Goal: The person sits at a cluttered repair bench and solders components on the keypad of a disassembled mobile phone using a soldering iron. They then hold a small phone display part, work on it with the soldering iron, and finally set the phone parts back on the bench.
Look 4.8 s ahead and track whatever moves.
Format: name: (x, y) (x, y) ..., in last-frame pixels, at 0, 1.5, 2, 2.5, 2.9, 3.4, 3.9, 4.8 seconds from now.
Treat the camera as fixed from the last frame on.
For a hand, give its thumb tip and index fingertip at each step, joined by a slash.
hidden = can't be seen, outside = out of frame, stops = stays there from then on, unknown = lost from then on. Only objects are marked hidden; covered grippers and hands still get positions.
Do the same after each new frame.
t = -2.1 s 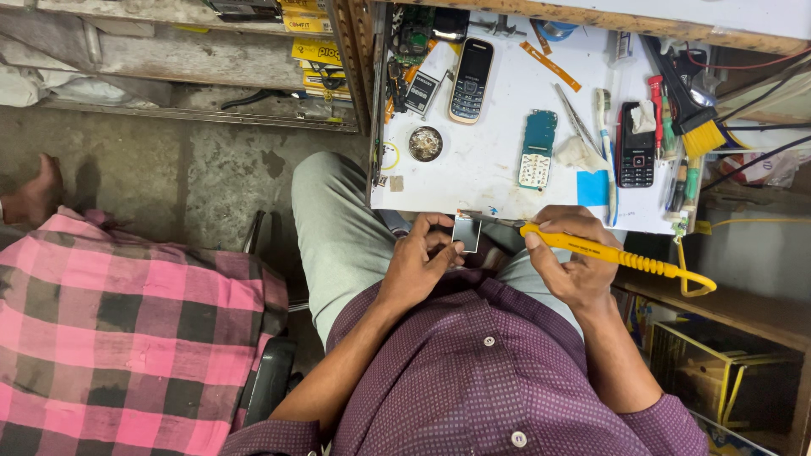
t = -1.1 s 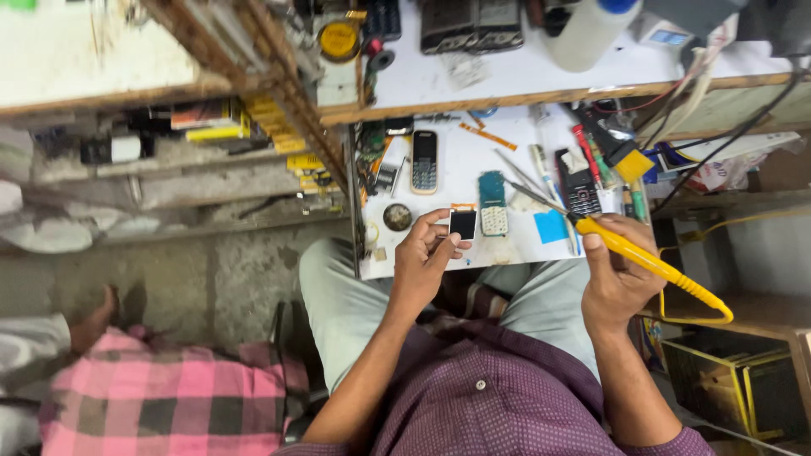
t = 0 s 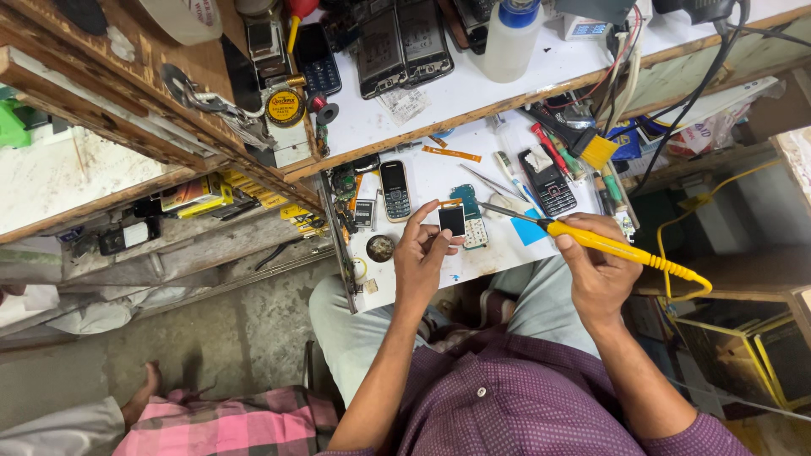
yellow soldering iron: (590, 239) (561, 271) stops
right hand: (561, 237)/(569, 224) (518, 258)/(532, 244) (516, 259)/(531, 245) (516, 260)/(530, 247) (517, 259)/(531, 246) stops

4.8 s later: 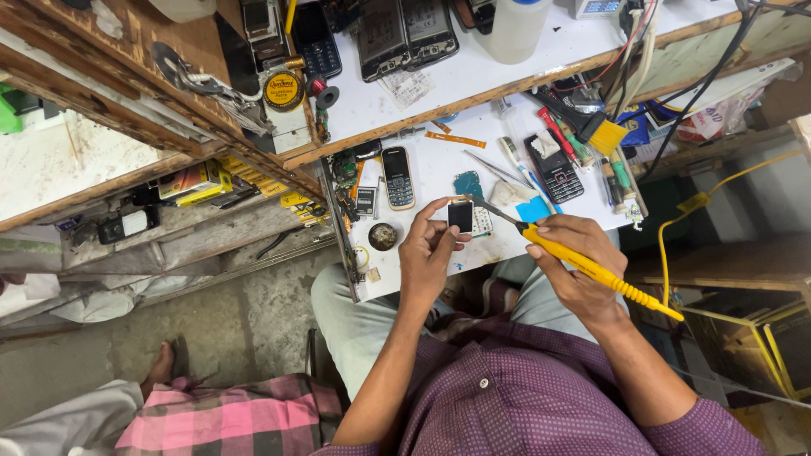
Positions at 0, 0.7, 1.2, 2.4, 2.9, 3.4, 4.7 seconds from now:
yellow soldering iron: (570, 256) (571, 258) (574, 257) (576, 255) (596, 244) (596, 242) (562, 246)
small phone display with orange ribbon: (460, 215) (459, 218) (460, 217) (458, 217) (457, 215) (453, 213) (411, 250)
left hand: (454, 229)/(445, 198) (454, 230)/(445, 199) (454, 231)/(445, 200) (452, 231)/(443, 200) (452, 229)/(440, 196) (446, 229)/(430, 198) (430, 269)/(403, 247)
right hand: (528, 244)/(543, 230) (529, 246)/(544, 232) (531, 244)/(546, 230) (533, 242)/(548, 229) (554, 232)/(572, 219) (556, 230)/(573, 218) (528, 239)/(540, 228)

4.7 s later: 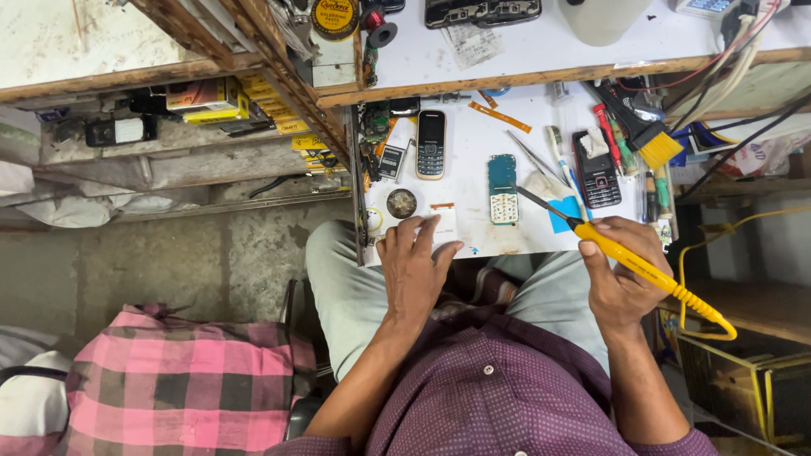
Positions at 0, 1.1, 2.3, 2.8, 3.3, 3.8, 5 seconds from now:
yellow soldering iron: (621, 253) (588, 252) (540, 256) (538, 255) stops
small phone display with orange ribbon: (444, 223) (448, 244) (437, 255) (438, 255) (437, 256) (437, 256) hidden
left hand: (459, 248)/(436, 219) (444, 271)/(442, 250) (430, 282)/(433, 262) stops
right hand: (583, 239)/(601, 229) (555, 246)/(569, 235) (502, 252)/(510, 243) (499, 250)/(507, 241) stops

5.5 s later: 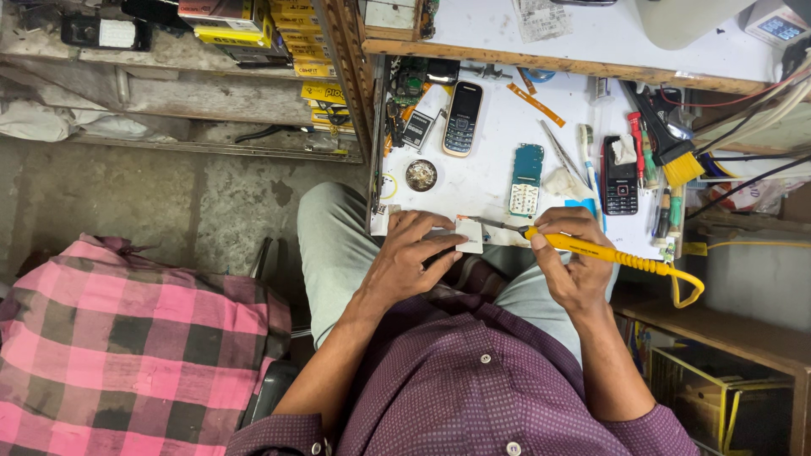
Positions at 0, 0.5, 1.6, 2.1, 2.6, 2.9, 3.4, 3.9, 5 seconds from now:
yellow soldering iron: (578, 246) (576, 245) (571, 244) (569, 244) (566, 243) (565, 242) (564, 240) (614, 247) (660, 255)
small phone display with orange ribbon: (469, 234) (469, 235) (468, 234) (468, 234) (467, 234) (467, 234) (467, 233) (472, 231) (488, 210)
left hand: (455, 259)/(463, 240) (455, 259)/(462, 241) (455, 259)/(462, 241) (455, 259)/(462, 241) (454, 259)/(461, 241) (454, 260)/(461, 242) (454, 259)/(460, 242) (462, 253)/(467, 236) (474, 225)/(474, 215)
right hand: (536, 236)/(545, 228) (535, 234)/(545, 228) (529, 234)/(539, 229) (527, 233)/(536, 228) (524, 233)/(534, 228) (524, 233)/(533, 227) (524, 230)/(534, 223) (577, 228)/(592, 224) (625, 233)/(641, 232)

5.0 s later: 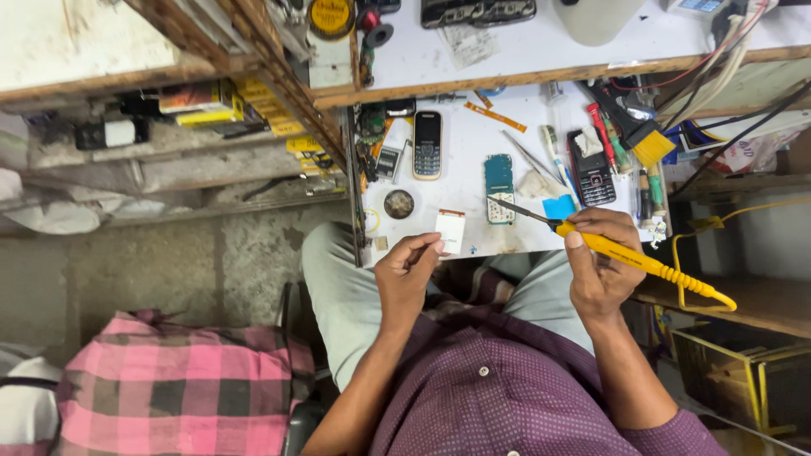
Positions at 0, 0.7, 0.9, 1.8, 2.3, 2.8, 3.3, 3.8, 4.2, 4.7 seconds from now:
yellow soldering iron: (606, 247) (626, 248) (626, 249) (625, 250) (614, 256) (583, 262) stops
small phone display with orange ribbon: (450, 231) (451, 210) (453, 211) (457, 214) (460, 224) stops
left hand: (439, 247)/(439, 237) (448, 223)/(437, 211) (450, 224)/(438, 212) (454, 226)/(444, 215) (456, 236)/(447, 225) stops
right hand: (571, 232)/(584, 228) (592, 234)/(606, 230) (593, 234)/(606, 230) (592, 235)/(605, 232) (578, 242)/(593, 235) (543, 249)/(555, 241) stops

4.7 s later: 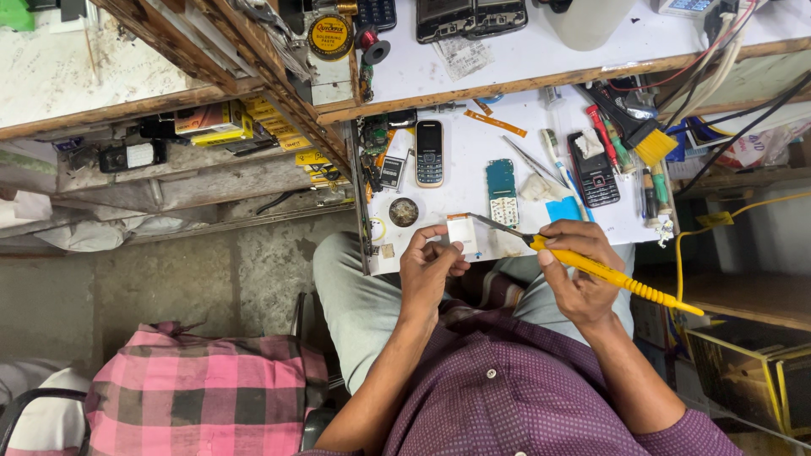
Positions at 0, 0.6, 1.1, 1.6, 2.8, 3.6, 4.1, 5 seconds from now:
yellow soldering iron: (580, 262) (587, 255) (612, 252) (617, 253) (751, 265) (676, 252) (645, 242) (738, 225)
small phone display with orange ribbon: (461, 233) (462, 233) (459, 223) (458, 223) (481, 214) (598, 234) (576, 234) (520, 204)
left hand: (459, 243)/(452, 232) (457, 244)/(451, 231) (453, 234)/(447, 224) (454, 234)/(447, 223) (478, 228)/(471, 223) (579, 249)/(573, 246) (549, 244)/(542, 231) (519, 215)/(515, 217)
right hand: (541, 251)/(552, 242) (548, 241)/(560, 235) (575, 238)/(592, 232) (582, 238)/(599, 234) (712, 248)/(741, 240) (623, 252)/(666, 234) (591, 241)/(632, 225) (718, 217)/(736, 190)

